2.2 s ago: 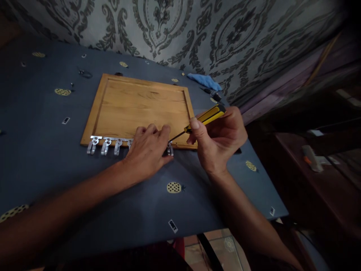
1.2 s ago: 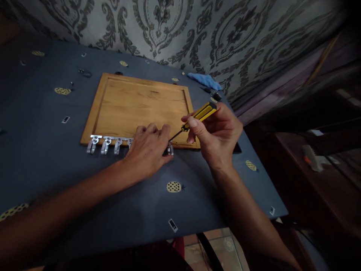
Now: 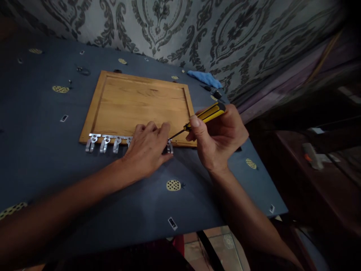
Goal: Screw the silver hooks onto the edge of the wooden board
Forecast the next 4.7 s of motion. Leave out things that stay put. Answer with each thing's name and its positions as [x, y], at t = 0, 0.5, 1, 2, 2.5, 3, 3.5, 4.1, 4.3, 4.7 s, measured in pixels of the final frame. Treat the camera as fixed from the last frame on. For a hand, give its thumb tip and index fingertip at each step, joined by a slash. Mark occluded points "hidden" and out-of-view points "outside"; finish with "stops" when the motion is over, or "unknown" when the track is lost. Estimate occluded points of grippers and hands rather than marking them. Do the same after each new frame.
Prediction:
yellow and black screwdriver: [200, 120] [194, 120] [194, 119] [196, 120] [192, 117] [197, 119] [198, 118] [194, 118] [193, 119] [195, 121]
right hand: [188, 116]/[200, 123] [181, 120]/[189, 118] [182, 120]/[188, 121] [187, 117]/[192, 122] [188, 118]/[183, 117] [187, 117]/[200, 124] [185, 117]/[200, 125] [184, 119]/[182, 116] [178, 121]/[185, 122] [174, 125]/[193, 127]

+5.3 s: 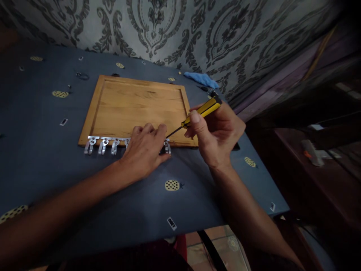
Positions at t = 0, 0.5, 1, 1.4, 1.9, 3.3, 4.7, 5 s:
yellow and black screwdriver: [196, 116] [190, 118] [188, 118] [187, 120] [207, 115] [188, 118] stops
right hand: [189, 113]/[190, 118] [180, 117]/[183, 122] [179, 120]/[177, 110] [171, 125]/[183, 127] [198, 108]/[200, 118] [173, 122]/[180, 124] [180, 116]/[186, 128] [175, 120]/[181, 125]

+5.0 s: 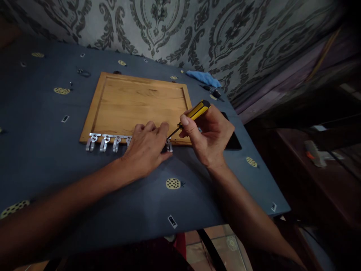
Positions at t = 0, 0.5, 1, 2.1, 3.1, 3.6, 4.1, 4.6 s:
yellow and black screwdriver: [191, 117] [191, 116] [194, 114] [204, 121] [204, 125] [204, 125] [203, 126] [201, 124]
right hand: [177, 117]/[183, 123] [179, 117]/[183, 123] [189, 111]/[187, 115] [196, 121]/[193, 121] [189, 129]/[189, 123] [189, 129]/[190, 124] [190, 130]/[189, 124] [192, 126]/[189, 126]

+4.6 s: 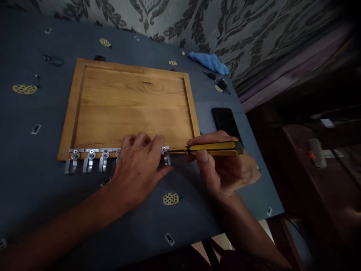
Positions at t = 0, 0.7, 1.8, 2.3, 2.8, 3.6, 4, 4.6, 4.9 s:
yellow and black screwdriver: [208, 149] [204, 146] [202, 144] [202, 143] [204, 141] [202, 137] [201, 140] stops
left hand: [167, 163]/[163, 148] [152, 164]/[154, 151] [21, 114]/[32, 106] [36, 89]/[49, 82] [42, 101]/[53, 90] [13, 118]/[34, 112] [121, 168]/[119, 141] [166, 166]/[168, 141] [167, 165]/[167, 138]
right hand: [195, 149]/[191, 149] [190, 148]/[188, 148] [188, 150]/[188, 153] [190, 147]/[190, 150] [196, 153]/[191, 143] [194, 136]/[189, 137] [194, 141]/[190, 144] [195, 143]/[192, 146] [194, 143]/[193, 148]

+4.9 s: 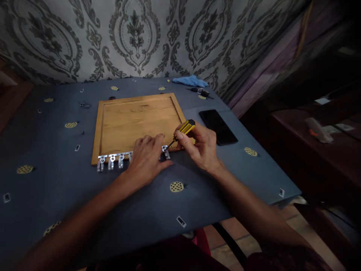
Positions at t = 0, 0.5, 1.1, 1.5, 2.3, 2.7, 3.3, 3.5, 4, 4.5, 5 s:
yellow and black screwdriver: [182, 132] [182, 131] [187, 118] [145, 111] [150, 111] stops
small metal screw: [83, 133] [83, 133] [83, 133] [83, 133] [82, 134] [82, 133] [81, 132] [87, 122] [163, 126] [170, 136] [178, 130]
left hand: [169, 161]/[165, 139] [168, 160]/[166, 141] [169, 160]/[165, 144] [171, 161]/[166, 144] [170, 155]/[168, 134] [170, 155]/[169, 134] [172, 153]/[170, 133] [171, 157]/[167, 140] [168, 159]/[164, 146] stops
right hand: [175, 133]/[178, 138] [175, 132]/[178, 139] [181, 114]/[180, 118] [143, 112]/[143, 110] [84, 137]/[84, 135] [84, 141]/[82, 134] [81, 140]/[81, 132] [88, 123]/[87, 124] [159, 122]/[162, 121] [169, 135]/[170, 135] [180, 131]/[176, 130]

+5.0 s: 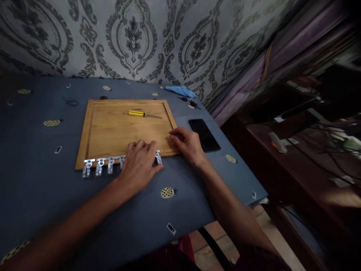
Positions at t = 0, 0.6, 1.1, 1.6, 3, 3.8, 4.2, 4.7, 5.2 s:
yellow and black screwdriver: [143, 114] [143, 114] [143, 114] [143, 114] [143, 114] [143, 114] [143, 114] [154, 115] [178, 132]
small metal screw: [170, 135] [164, 145] [159, 144] [160, 143] [158, 154] stops
right hand: [172, 137]/[168, 136] [172, 139]/[169, 139] [162, 145]/[158, 145] [162, 143]/[159, 145] [157, 155]/[157, 156] [163, 148]/[163, 145] [156, 117]/[151, 114] [155, 119]/[152, 116] [169, 134]/[171, 136]

